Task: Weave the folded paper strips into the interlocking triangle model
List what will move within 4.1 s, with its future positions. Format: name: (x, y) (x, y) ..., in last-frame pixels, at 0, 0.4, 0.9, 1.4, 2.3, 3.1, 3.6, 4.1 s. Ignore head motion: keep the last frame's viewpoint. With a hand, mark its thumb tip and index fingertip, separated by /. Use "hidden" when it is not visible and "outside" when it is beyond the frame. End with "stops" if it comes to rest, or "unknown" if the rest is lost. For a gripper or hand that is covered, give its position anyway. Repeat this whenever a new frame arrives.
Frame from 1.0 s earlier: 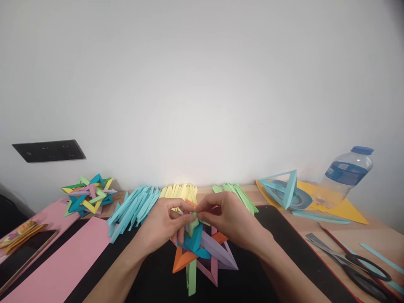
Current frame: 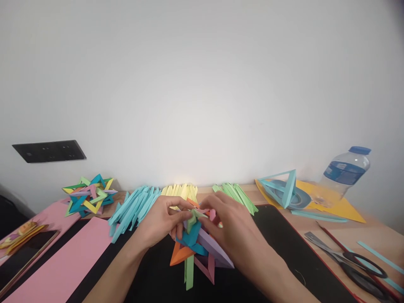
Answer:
multicolored interlocking paper triangle model: (198, 244) (202, 250) (210, 257) (208, 259) (204, 257) stops
left hand: (196, 212)/(197, 214) (201, 224)/(200, 225) (211, 244)/(207, 241) (204, 245)/(202, 239) (200, 233)/(200, 230) (201, 231)/(202, 230) (202, 231)/(202, 228) (202, 228)/(203, 227)
right hand: (204, 220)/(201, 221) (220, 243)/(212, 232) (211, 247)/(215, 247) (231, 267)/(224, 267) (204, 233)/(197, 235) (204, 232)/(198, 236) (205, 228)/(198, 232) (205, 225)/(198, 231)

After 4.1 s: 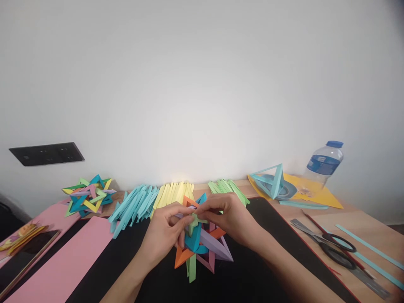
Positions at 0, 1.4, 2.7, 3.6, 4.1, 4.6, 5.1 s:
multicolored interlocking paper triangle model: (199, 238) (201, 238) (204, 238) (215, 235) (212, 234) (200, 227) (193, 221)
left hand: (197, 214)/(198, 215) (194, 222)/(194, 212) (197, 222)/(194, 209) (218, 240)/(217, 238) (221, 239)/(214, 236) (184, 205)/(190, 208) (187, 198)/(187, 193)
right hand: (200, 212)/(194, 218) (195, 212)/(191, 218) (200, 210)/(197, 218) (218, 215)/(225, 229) (217, 214)/(220, 228) (206, 198)/(198, 198) (199, 190)/(192, 188)

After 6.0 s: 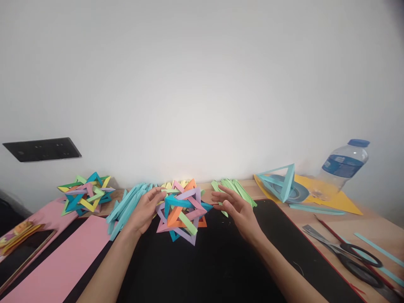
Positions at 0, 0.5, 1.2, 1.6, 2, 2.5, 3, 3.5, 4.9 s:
multicolored interlocking paper triangle model: (184, 212) (194, 205) (200, 213) stops
left hand: (169, 191)/(169, 194) (177, 196)/(179, 199) (191, 206)/(196, 196) (190, 205)/(196, 205) (193, 206)/(194, 204) (195, 206)/(193, 201) (196, 205)/(190, 203) (195, 204)/(191, 202) (196, 201)/(190, 200)
right hand: (223, 201)/(218, 187) (222, 201)/(213, 192) (223, 197)/(220, 194) (201, 206)/(194, 201) (199, 206)/(199, 207) (199, 206)/(198, 203) (200, 204)/(197, 204) (202, 203)/(198, 205) (202, 202)/(202, 205)

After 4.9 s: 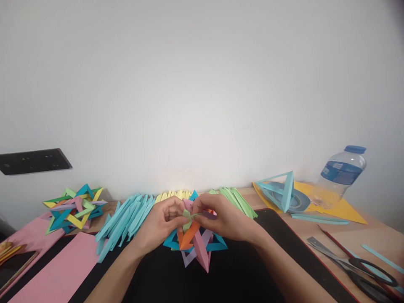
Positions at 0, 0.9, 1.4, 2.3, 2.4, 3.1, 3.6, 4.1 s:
multicolored interlocking paper triangle model: (195, 233) (195, 234) (195, 234) (193, 242) (190, 246) (190, 255) stops
left hand: (192, 217)/(186, 216) (192, 221)/(188, 219) (195, 219)/(193, 212) (191, 223)/(189, 208) (192, 225)/(189, 210) (193, 232)/(193, 204) (189, 222)/(193, 229) (185, 221)/(191, 229)
right hand: (198, 217)/(199, 221) (195, 217)/(197, 222) (193, 220)/(195, 216) (193, 225)/(193, 226) (193, 227)/(188, 234) (194, 226)/(190, 231) (194, 223)/(187, 228) (189, 224)/(192, 227)

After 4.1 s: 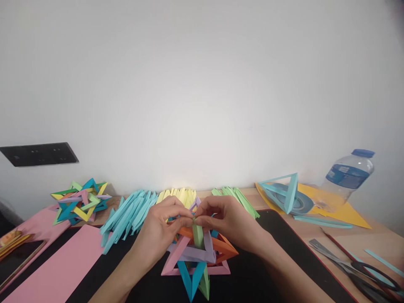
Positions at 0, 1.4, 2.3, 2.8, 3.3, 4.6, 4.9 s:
multicolored interlocking paper triangle model: (197, 250) (190, 241) (187, 233) (184, 229) (178, 221) (180, 218) (180, 217)
light green folded paper strip: hidden hidden (215, 200) (216, 203) (215, 206) (204, 208) (206, 208)
left hand: (190, 217)/(196, 226) (186, 213)/(186, 210) (170, 205)/(172, 201) (167, 207)/(169, 203) (158, 202)/(160, 197) (161, 199)/(162, 193) (163, 201)/(164, 196)

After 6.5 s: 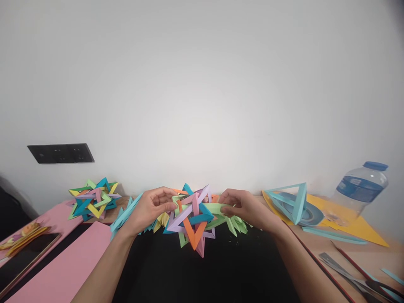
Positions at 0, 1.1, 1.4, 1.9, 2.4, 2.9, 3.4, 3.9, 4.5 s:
multicolored interlocking paper triangle model: (193, 219) (193, 222) (191, 221) (190, 226) (190, 236) (195, 244) (195, 245) (196, 242) (200, 242)
light green folded paper strip: (213, 208) (214, 217) (212, 220) (211, 231) (216, 232) hidden hidden hidden hidden
left hand: (179, 202)/(179, 198) (182, 207)/(181, 203) (180, 212)/(178, 206) (178, 212)/(178, 208) (185, 215)/(186, 210) (196, 226)/(201, 222) (197, 226)/(202, 221) (197, 221)/(200, 218) (198, 222)/(201, 217)
right hand: (222, 210)/(220, 209) (223, 222)/(220, 224) (223, 226)/(220, 226) (223, 243)/(227, 238) (226, 224)/(220, 229) (199, 231)/(196, 238) (204, 224)/(202, 234) (205, 220)/(204, 227) (206, 213)/(207, 219)

